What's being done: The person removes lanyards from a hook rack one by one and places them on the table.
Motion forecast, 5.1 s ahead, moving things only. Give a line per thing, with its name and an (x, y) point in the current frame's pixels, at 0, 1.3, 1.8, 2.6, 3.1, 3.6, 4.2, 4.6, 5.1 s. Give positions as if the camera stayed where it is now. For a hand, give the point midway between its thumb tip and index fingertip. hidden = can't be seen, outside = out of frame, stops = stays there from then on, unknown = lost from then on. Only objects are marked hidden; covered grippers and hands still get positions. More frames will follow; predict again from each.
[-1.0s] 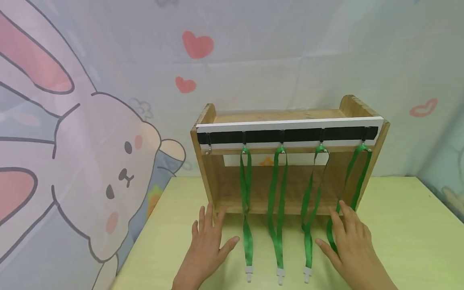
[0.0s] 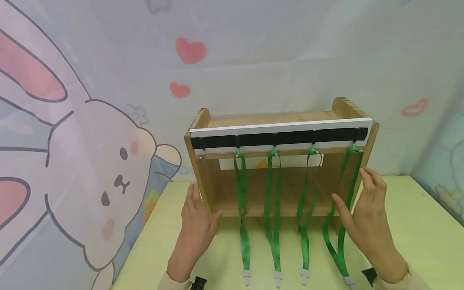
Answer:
green lanyard with white clip: (339, 219) (338, 215) (341, 217) (340, 223) (335, 222) (334, 228) (333, 239) (333, 244) (331, 248)
left hand: (211, 195) (202, 178) stops
right hand: (338, 182) (336, 172) (341, 171) (343, 182) (334, 192) (330, 203) (326, 219) (327, 229) (325, 237)

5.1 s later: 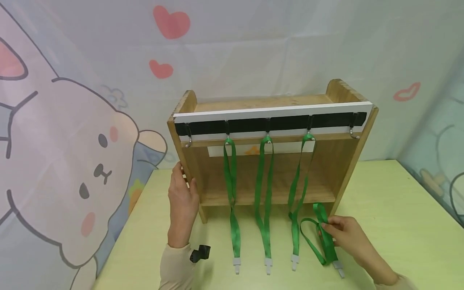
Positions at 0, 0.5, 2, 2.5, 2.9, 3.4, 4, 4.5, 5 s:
right hand: (315, 225) (312, 225) (311, 209) (315, 185) (315, 171) (306, 160) (296, 157) (295, 156) (300, 158)

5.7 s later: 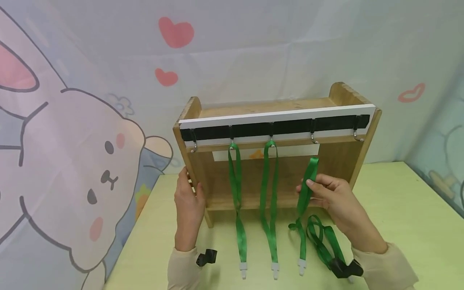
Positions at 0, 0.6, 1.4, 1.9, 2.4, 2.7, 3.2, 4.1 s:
green lanyard with white clip: (302, 213) (302, 226) (301, 238) (298, 244) (297, 246) (298, 247) (294, 247) (294, 247)
right hand: (297, 182) (296, 203) (291, 220) (295, 229) (295, 234) (296, 234) (298, 226) (295, 179)

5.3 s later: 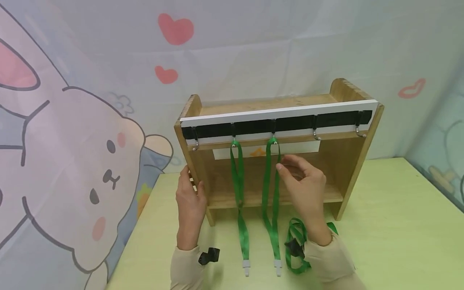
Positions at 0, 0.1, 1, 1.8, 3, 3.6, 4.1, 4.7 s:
green lanyard with white clip: (271, 203) (271, 203) (268, 205) (272, 211) (266, 224) (266, 230) (266, 235) (267, 237)
right hand: (276, 161) (272, 162) (265, 165) (268, 171) (257, 206) (259, 215) (259, 219) (262, 224)

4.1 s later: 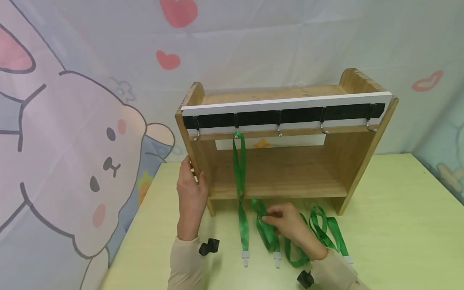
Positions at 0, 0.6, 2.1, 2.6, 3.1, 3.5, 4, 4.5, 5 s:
green lanyard with white clip: (267, 230) (268, 231) (257, 242) stops
right hand: (260, 212) (263, 217) (263, 215) (255, 197) (248, 179) (243, 168) (233, 162) (226, 164) (229, 163)

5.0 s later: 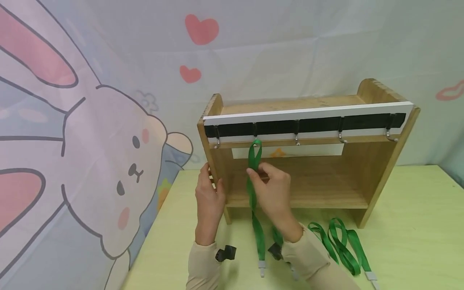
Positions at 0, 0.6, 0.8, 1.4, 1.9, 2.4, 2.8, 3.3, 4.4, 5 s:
green lanyard with white clip: (254, 207) (254, 208) (255, 210) (254, 217) (255, 224) (255, 228) (253, 233) (252, 238) (252, 242) (253, 242)
right hand: (246, 170) (249, 173) (250, 178) (250, 194) (250, 204) (251, 210) (248, 217) (247, 227) (253, 234) (253, 231)

